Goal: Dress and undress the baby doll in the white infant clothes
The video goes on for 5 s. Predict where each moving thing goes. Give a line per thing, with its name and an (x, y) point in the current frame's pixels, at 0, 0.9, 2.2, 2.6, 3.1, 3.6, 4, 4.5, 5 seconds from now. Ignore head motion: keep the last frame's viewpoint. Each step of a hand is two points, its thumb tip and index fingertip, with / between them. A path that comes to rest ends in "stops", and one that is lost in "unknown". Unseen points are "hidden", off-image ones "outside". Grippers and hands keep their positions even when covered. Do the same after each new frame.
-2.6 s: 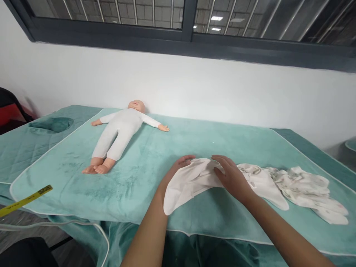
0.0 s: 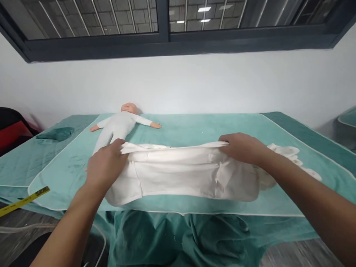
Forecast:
white printed baby shirt: (179, 170) (178, 166) (175, 148) stops
left hand: (124, 152)/(124, 145) (168, 153)/(167, 143) (164, 136)/(162, 128) (165, 137)/(163, 131) (164, 136)/(162, 129) (163, 136)/(162, 130) (164, 140)/(165, 136) stops
right hand: (226, 147)/(223, 150) (182, 152)/(182, 147) (182, 139)/(186, 130) (182, 139)/(185, 133) (184, 135)/(187, 133) (182, 136)/(185, 129) (181, 136)/(184, 131) stops

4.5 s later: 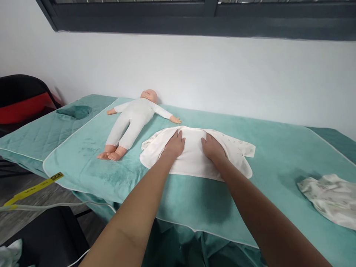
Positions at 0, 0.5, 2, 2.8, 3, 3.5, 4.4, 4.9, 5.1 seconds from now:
left hand: (184, 139)/(181, 132) (185, 139)/(182, 132) (185, 141)/(182, 133) (187, 147)/(183, 139) (188, 150)/(185, 141) (189, 153)/(187, 144) (189, 155)/(187, 146) stops
right hand: (204, 139)/(207, 134) (204, 139)/(207, 133) (197, 144)/(198, 136) (195, 150)/(196, 142) (195, 151)/(195, 143) (193, 157)/(193, 147) unknown

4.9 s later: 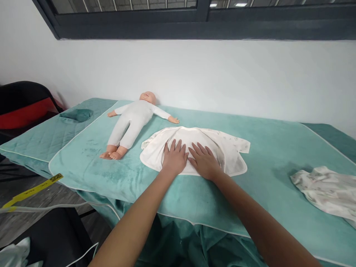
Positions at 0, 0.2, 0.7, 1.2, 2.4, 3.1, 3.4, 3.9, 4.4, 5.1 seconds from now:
right hand: (190, 159)/(188, 150) (190, 159)/(188, 150) (190, 162)/(187, 152) (190, 165)/(187, 155) (189, 169)/(187, 158) (189, 173)/(185, 163) (189, 173)/(186, 163) (189, 173)/(185, 162) (196, 170)/(190, 164) (251, 138)/(254, 143)

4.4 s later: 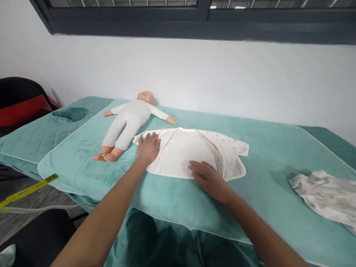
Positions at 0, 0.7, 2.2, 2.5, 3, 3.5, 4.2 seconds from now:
left hand: (159, 141)/(158, 136) (158, 141)/(159, 137) (151, 137)/(151, 133) (151, 138)/(151, 133) (148, 135)/(149, 133) stops
right hand: (193, 173)/(188, 167) (250, 141)/(252, 145) (228, 146)/(230, 139) (174, 150)/(176, 142) (158, 159)/(161, 148) (172, 159)/(174, 148) (197, 155)/(203, 145)

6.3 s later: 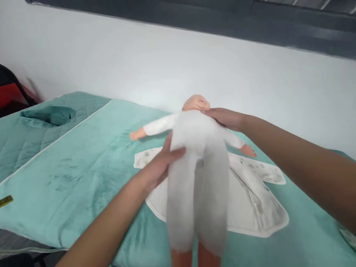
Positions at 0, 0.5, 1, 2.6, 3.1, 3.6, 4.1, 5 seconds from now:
baby doll with white cloth body: (197, 141) (224, 171) (223, 176) (231, 181) (225, 173) (224, 174) (213, 178) (215, 181)
white printed baby shirt: (233, 194) (233, 194) (183, 190) (186, 190) (182, 186) (179, 187) (228, 196) (187, 183)
left hand: (185, 147)/(178, 132) (216, 181)/(201, 160) (194, 170)/(199, 168) (179, 167)/(181, 161) (178, 163)/(178, 157) (178, 164)/(177, 158) (189, 154)/(193, 151) (200, 189)/(196, 181)
right hand: (198, 113)/(195, 119) (225, 141)/(230, 130) (176, 160)/(177, 154) (187, 159)/(187, 157) (251, 165)/(249, 183) (243, 172)/(232, 164) (233, 181)/(227, 165) (232, 177)/(225, 166)

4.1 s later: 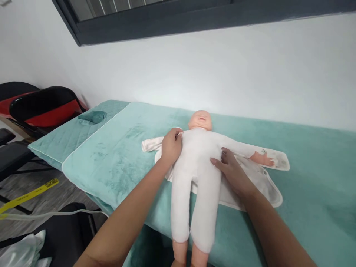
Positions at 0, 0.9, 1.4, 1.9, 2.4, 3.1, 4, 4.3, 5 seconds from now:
white printed baby shirt: (228, 182) (188, 168) (191, 165) (193, 154) (192, 162) (190, 163) (227, 175) (231, 183) (219, 176)
left hand: (180, 137)/(183, 134) (179, 158)/(180, 156) (188, 137)/(187, 141) (191, 182)/(206, 177) (171, 190)/(174, 191) (145, 153)/(147, 142) (223, 149)/(233, 147) (240, 156)/(246, 152) (220, 142)/(229, 143)

